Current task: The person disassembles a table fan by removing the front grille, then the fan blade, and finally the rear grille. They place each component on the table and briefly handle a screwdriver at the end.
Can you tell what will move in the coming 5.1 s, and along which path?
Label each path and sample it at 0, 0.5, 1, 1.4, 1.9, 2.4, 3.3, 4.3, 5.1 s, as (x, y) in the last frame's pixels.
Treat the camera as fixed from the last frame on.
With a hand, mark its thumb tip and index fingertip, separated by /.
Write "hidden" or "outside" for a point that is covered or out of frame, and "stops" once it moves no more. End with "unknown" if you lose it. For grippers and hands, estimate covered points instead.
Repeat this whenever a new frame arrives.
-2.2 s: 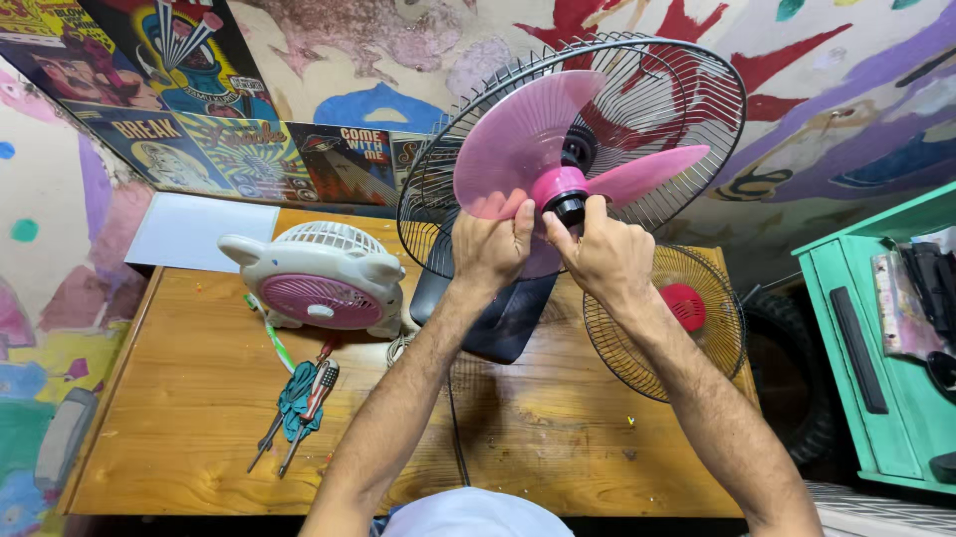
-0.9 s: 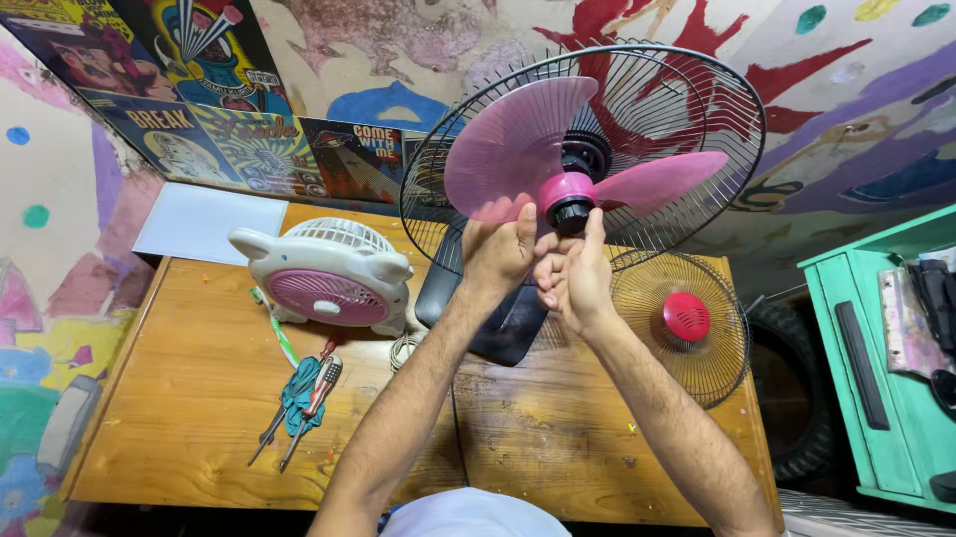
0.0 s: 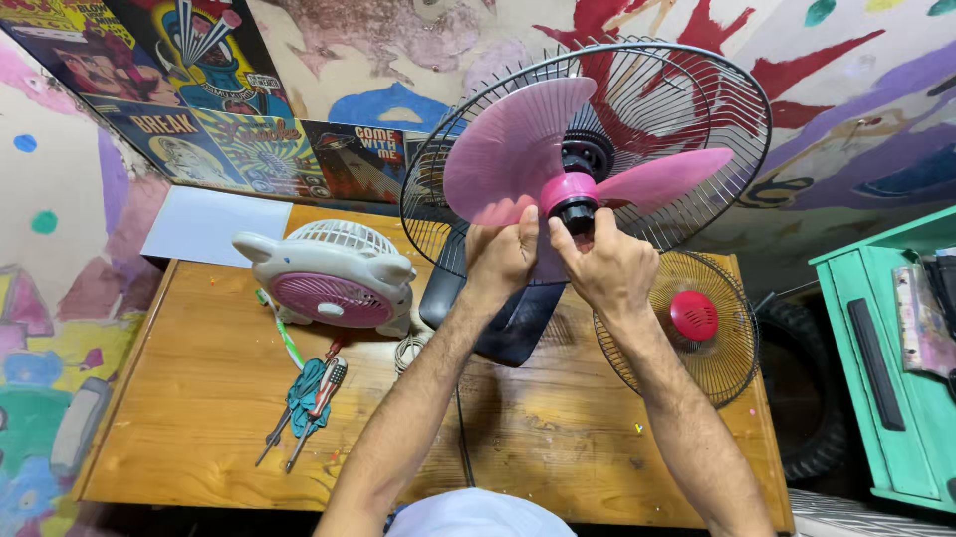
black table fan with rear grille: (584, 155) (583, 150) (579, 153) (577, 154) (585, 157) (588, 158) (581, 159) (555, 153) (595, 159)
left hand: (535, 213)/(530, 213) (538, 209)/(534, 218) (532, 207)/(529, 219) (526, 240)/(504, 249) (566, 209)/(565, 249) (579, 212)/(557, 244) (572, 222)/(563, 222) (568, 246)/(584, 216) (569, 224)/(590, 194)
right hand: (553, 222)/(591, 230) (595, 204)/(565, 247) (604, 209)/(553, 248) (589, 223)/(604, 215) (580, 237)/(586, 221) (573, 245)/(577, 235) (581, 243)/(579, 239) (604, 234)/(599, 207) (621, 213)/(610, 188)

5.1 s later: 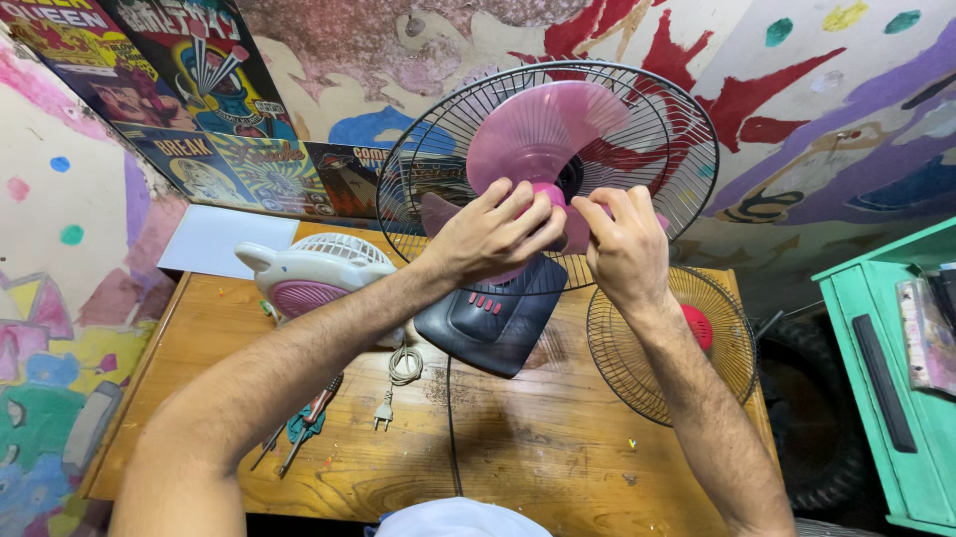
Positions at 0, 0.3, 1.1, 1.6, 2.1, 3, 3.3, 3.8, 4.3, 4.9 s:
black table fan with rear grille: (560, 172) (560, 168) (553, 167) (551, 165) (553, 169) (548, 171) (546, 172) (540, 172) stops
left hand: (538, 233)/(555, 204) (535, 243)/(549, 220) (554, 279)/(553, 265) (515, 279)/(518, 262) (474, 229)/(490, 206) (468, 242)/(484, 218) (467, 244)/(485, 219) (462, 248)/(482, 223) stops
right hand: (588, 222)/(575, 198) (587, 215)/(572, 192) (570, 215)/(565, 201) (564, 246)/(541, 209) (551, 251)/(527, 233) (540, 234)/(570, 248) (544, 250)/(524, 232) (525, 238)/(562, 225) (533, 241)/(569, 228) (529, 242)/(556, 224)

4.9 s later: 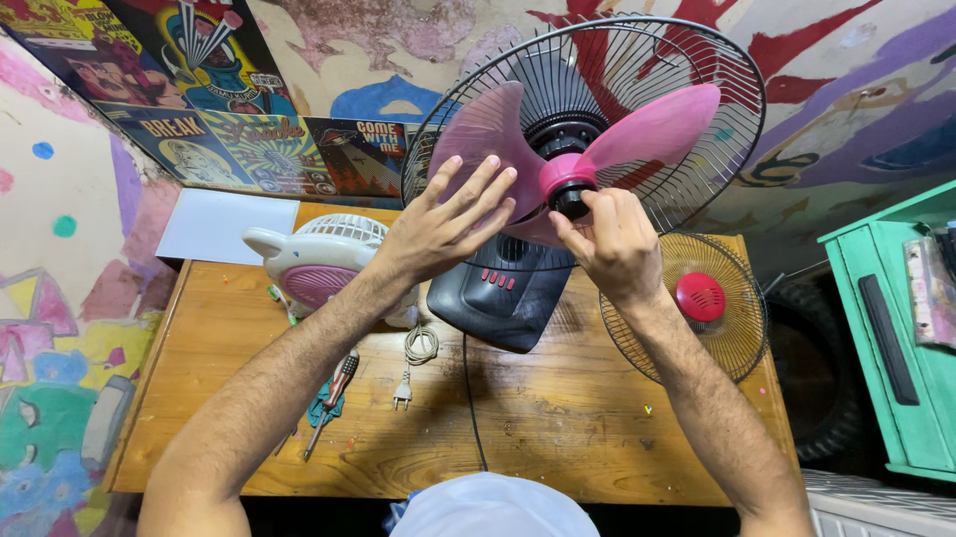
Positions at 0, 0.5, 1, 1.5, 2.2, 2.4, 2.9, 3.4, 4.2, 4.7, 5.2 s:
black table fan with rear grille: (565, 139) (565, 139) (570, 140) (580, 140) (579, 137) (578, 135) (559, 136) (550, 137) (545, 141) stops
left hand: (485, 227)/(503, 198) (514, 230)/(536, 194) (575, 216)/(595, 186) (569, 227)/(594, 201) (565, 239)/(576, 214) (570, 244)/(578, 223) (569, 256)/(579, 246) (561, 230)/(578, 182) (579, 234)/(599, 216) (556, 254)/(577, 234) (536, 210)/(540, 178)
right hand: (557, 215)/(587, 196) (581, 190)/(594, 218) (602, 199)/(600, 202) (606, 196)/(603, 174) (627, 184)/(600, 171) (625, 184)/(599, 170) (611, 178)/(586, 167) (589, 182)/(580, 165) (606, 168)/(581, 160) (588, 180)/(580, 164) (572, 225)/(555, 203)

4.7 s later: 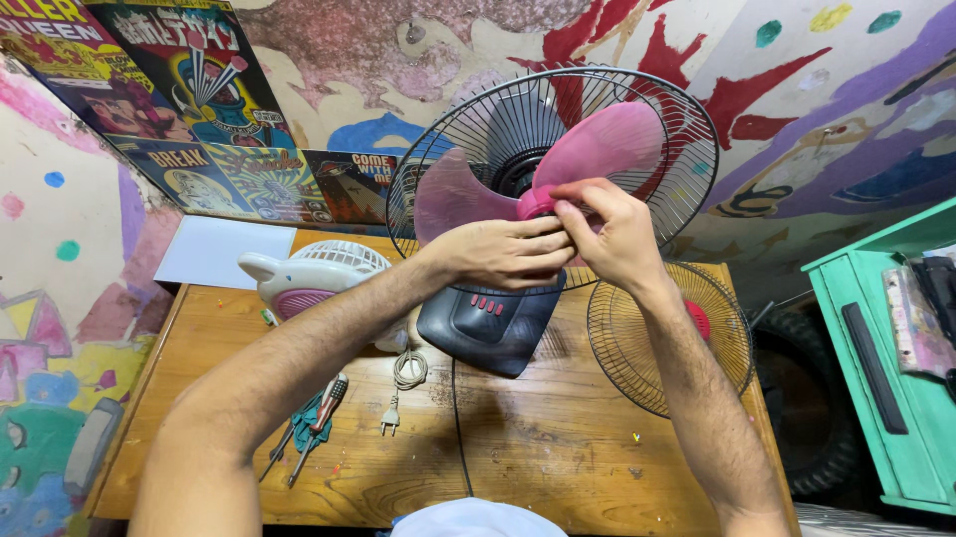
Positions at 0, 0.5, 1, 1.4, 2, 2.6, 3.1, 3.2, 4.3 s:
black table fan with rear grille: (526, 173) (525, 175) (525, 181) (542, 178) (568, 171) stops
left hand: (538, 277)/(557, 259) (518, 236)/(521, 206) (524, 245)/(527, 208) (526, 249)/(527, 211) (530, 244)/(525, 213) (535, 249)/(525, 216) (539, 251)/(521, 216) (540, 250)/(522, 217) (547, 246)/(523, 220)
right hand: (564, 208)/(558, 194) (552, 250)/(535, 229) (536, 241)/(575, 214) (566, 214)/(573, 243) (542, 251)/(550, 213) (569, 216)/(565, 245) (538, 249)/(585, 208) (536, 249)/(564, 208) (542, 238)/(588, 221)

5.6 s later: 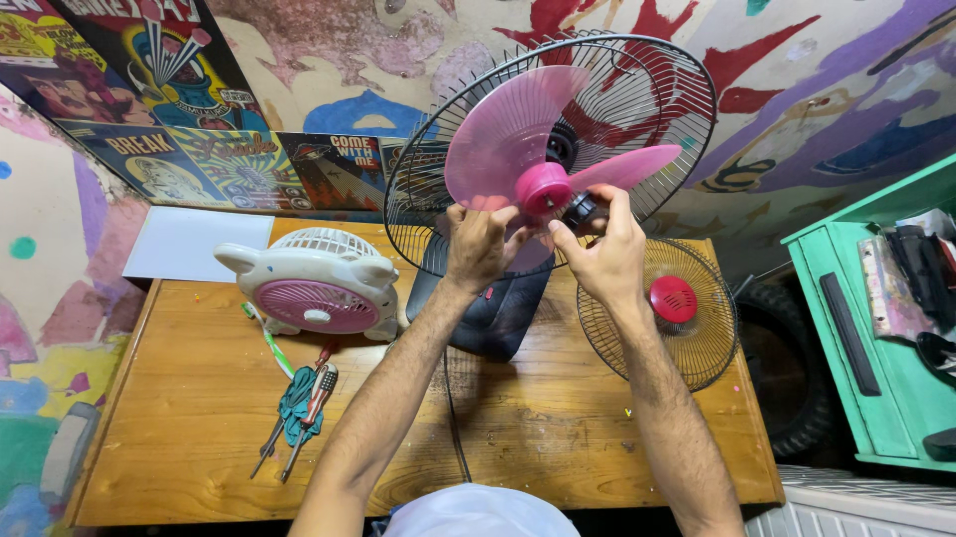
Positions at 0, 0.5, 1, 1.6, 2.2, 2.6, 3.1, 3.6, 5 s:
pink three-blade fan propeller: (544, 188) (544, 189) (541, 188) (544, 188) (546, 196) (552, 209) (585, 244) (626, 307) (626, 376)
black blade retaining nut: (583, 213) (576, 213) (581, 199) (597, 194) (601, 205) (605, 221) (640, 253) (680, 316) (651, 358)
left hand: (533, 232)/(515, 208) (533, 233)/(509, 209) (547, 224)/(498, 178) (545, 213)/(510, 192) (543, 212)/(511, 193) (544, 218)/(511, 202) (569, 244)/(534, 228) (608, 301)/(577, 285) (612, 390)/(604, 390)
right hand: (553, 223)/(591, 189) (549, 232)/(580, 188) (548, 223)/(587, 171) (568, 215)/(608, 166) (575, 230)/(607, 175) (579, 242)/(610, 189) (606, 265)/(643, 215) (651, 324)/(676, 279) (644, 370)/(656, 338)

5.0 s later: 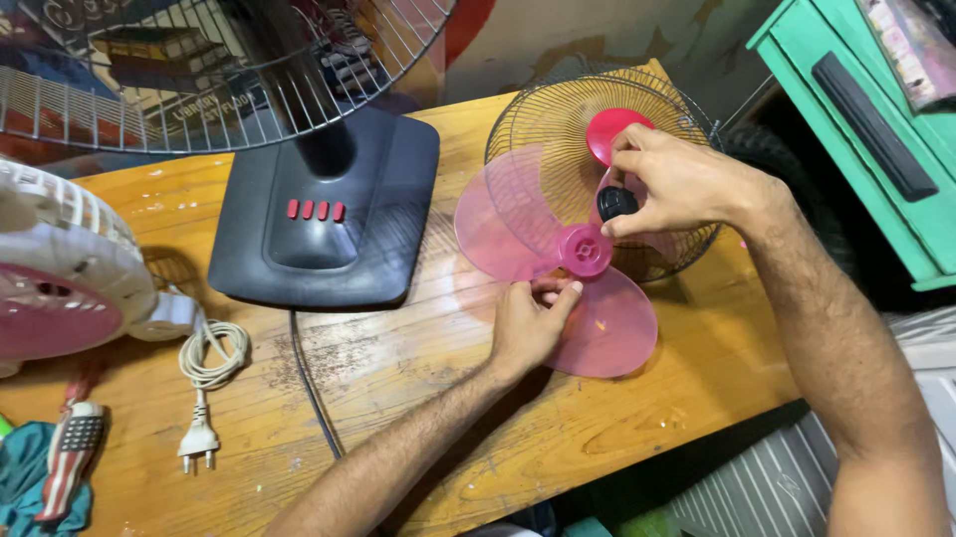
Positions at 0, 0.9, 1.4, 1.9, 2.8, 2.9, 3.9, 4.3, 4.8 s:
pink three-blade fan propeller: (583, 251) (685, 309) (703, 313) (741, 336) (769, 354) (772, 354) outside stops
black blade retaining nut: (615, 203) (708, 262) (735, 279) (735, 259) (702, 277) (702, 276) (748, 329) hidden hidden
black table fan with rear grille: (306, 97) (306, 97) (306, 97) (306, 97) (306, 97) (306, 97) (306, 97) outside outside
left hand: (574, 290)/(564, 297) (644, 356)/(630, 345) (630, 319)/(648, 289) (672, 344)/(695, 318) (690, 348)/(670, 307) (689, 346)/(670, 306) (521, 237)/(505, 201) (296, 164)/(251, 137) (178, 8)/outside
right hand: (611, 236)/(618, 179) (699, 287)/(704, 240) (734, 303)/(730, 254) (719, 284)/(726, 233) (701, 303)/(717, 273) (702, 304)/(718, 273) (611, 194)/(614, 146) (377, 124)/(358, 41) outside

